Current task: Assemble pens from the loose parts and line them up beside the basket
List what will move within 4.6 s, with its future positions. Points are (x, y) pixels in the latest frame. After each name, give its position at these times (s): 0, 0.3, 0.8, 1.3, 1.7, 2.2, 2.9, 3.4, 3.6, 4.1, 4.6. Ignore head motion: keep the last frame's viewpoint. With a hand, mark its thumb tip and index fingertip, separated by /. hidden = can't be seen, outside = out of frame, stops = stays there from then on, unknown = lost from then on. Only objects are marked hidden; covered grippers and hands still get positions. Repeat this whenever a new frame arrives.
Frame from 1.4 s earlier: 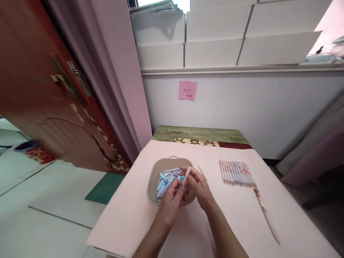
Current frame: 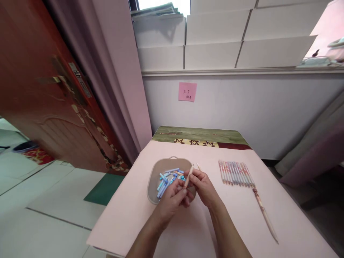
peach pen with orange band: (188, 178) (188, 177) (189, 178) (174, 177) (172, 177) (165, 184) (155, 190) (155, 188) (157, 183) (154, 182) (150, 184)
thin white pen refill: (199, 168) (199, 168) (199, 168) (199, 168) (199, 168) (203, 168) (206, 168) (203, 165) (208, 164) (208, 161) hidden
left hand: (188, 187)/(189, 189) (187, 187)/(190, 192) (188, 188)/(187, 187) (173, 176)/(172, 173) (174, 173)/(175, 173) (166, 176)/(166, 175) (157, 181)/(161, 172) (158, 182)/(160, 177) (161, 178)/(162, 175) (160, 184)/(161, 182) (155, 184)/(157, 184)
right hand: (190, 176)/(185, 174) (190, 174)/(185, 172) (190, 173)/(192, 176) (180, 183)/(182, 178) (172, 189)/(173, 187) (194, 173)/(190, 170) (206, 172)/(204, 173) (203, 168)/(200, 170) (206, 169)/(204, 173) (210, 169)/(205, 172) (186, 165)/(185, 162)

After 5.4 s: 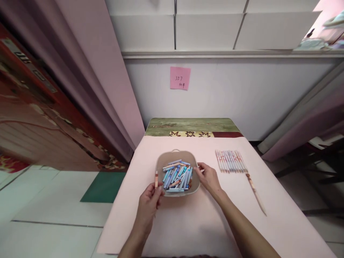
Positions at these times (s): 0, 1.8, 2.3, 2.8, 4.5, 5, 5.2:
peach pen with orange band: (156, 188) (162, 196) (179, 185) (178, 189) (254, 188) stops
small brown pen cap: hidden hidden (186, 154) (182, 163) (246, 170) stops
left hand: (162, 187)/(163, 184) (163, 186)/(169, 182) (181, 178)/(185, 178) (182, 182)/(187, 184) (168, 212)/(163, 201) unknown
right hand: (196, 168)/(196, 166) (185, 183)/(184, 181) (190, 153)/(186, 149) (185, 162)/(181, 157) (255, 199)/(254, 201) (261, 200)/(258, 203) (259, 198)/(256, 201)

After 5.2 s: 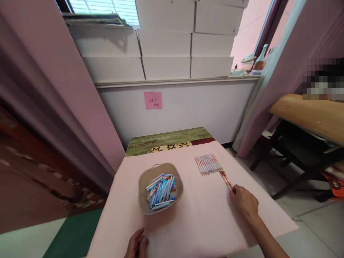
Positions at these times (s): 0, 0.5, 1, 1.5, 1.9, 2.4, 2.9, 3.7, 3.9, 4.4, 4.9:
short orange pen barrel: hidden hidden hidden hidden (156, 174) (130, 212) (121, 227) stops
right hand: (234, 191)/(233, 194) (208, 182)/(210, 184) (160, 178)/(159, 181) (153, 193)/(152, 194) (160, 174)/(159, 174) (162, 181)/(160, 180) (165, 189)/(158, 189) (171, 193)/(170, 197) (160, 189)/(160, 191) (158, 192)/(159, 190) (161, 186)/(162, 186)

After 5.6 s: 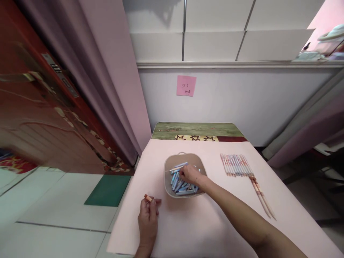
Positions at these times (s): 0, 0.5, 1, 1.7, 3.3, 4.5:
right hand: (183, 176)/(181, 177) (181, 176)/(180, 176) (192, 189)/(190, 188) (185, 182)/(180, 181) (192, 175)/(191, 176) (197, 169)/(197, 171)

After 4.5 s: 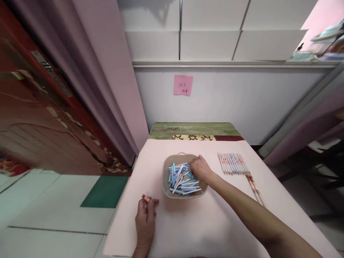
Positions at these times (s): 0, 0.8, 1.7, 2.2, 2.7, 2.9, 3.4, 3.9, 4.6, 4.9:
short orange pen barrel: (146, 199) (166, 178) (177, 171) (176, 168) (170, 175) (171, 176) (176, 183) (168, 183) (159, 182) (160, 183)
left hand: (153, 201)/(155, 202) (173, 182)/(171, 181) (182, 174)/(181, 173) (180, 171)/(178, 170) (173, 173)/(175, 174) (174, 173)/(176, 176) (179, 180)/(182, 179) (167, 182)/(169, 180) (158, 182)/(159, 181) (160, 182)/(160, 180)
right hand: (194, 169)/(194, 171) (191, 171)/(193, 172) (190, 169)/(191, 171) (192, 167)/(192, 166) (185, 176)/(183, 176) (186, 178)/(182, 177) (184, 185)/(182, 187) (205, 163)/(203, 165) (190, 171)/(189, 173) (187, 169)/(186, 171)

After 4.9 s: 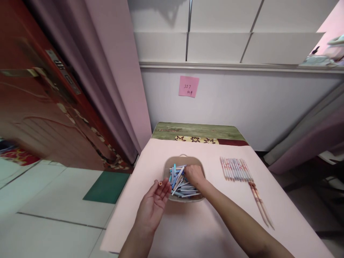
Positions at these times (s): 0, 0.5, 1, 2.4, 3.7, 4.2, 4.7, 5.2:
short orange pen barrel: (160, 184) (166, 183) (167, 183) (174, 189) (164, 187) (164, 187) (166, 187) (167, 186)
left hand: (160, 183)/(160, 182) (166, 182)/(166, 184) (170, 184)/(171, 184) (175, 186)/(176, 185) (164, 184)/(164, 189) stops
right hand: (188, 171)/(187, 173) (187, 174)/(186, 176) (180, 187)/(176, 188) (179, 196)/(185, 201) (192, 174)/(193, 178) (190, 174)/(191, 176) (189, 173)/(188, 173) (187, 174)/(186, 174)

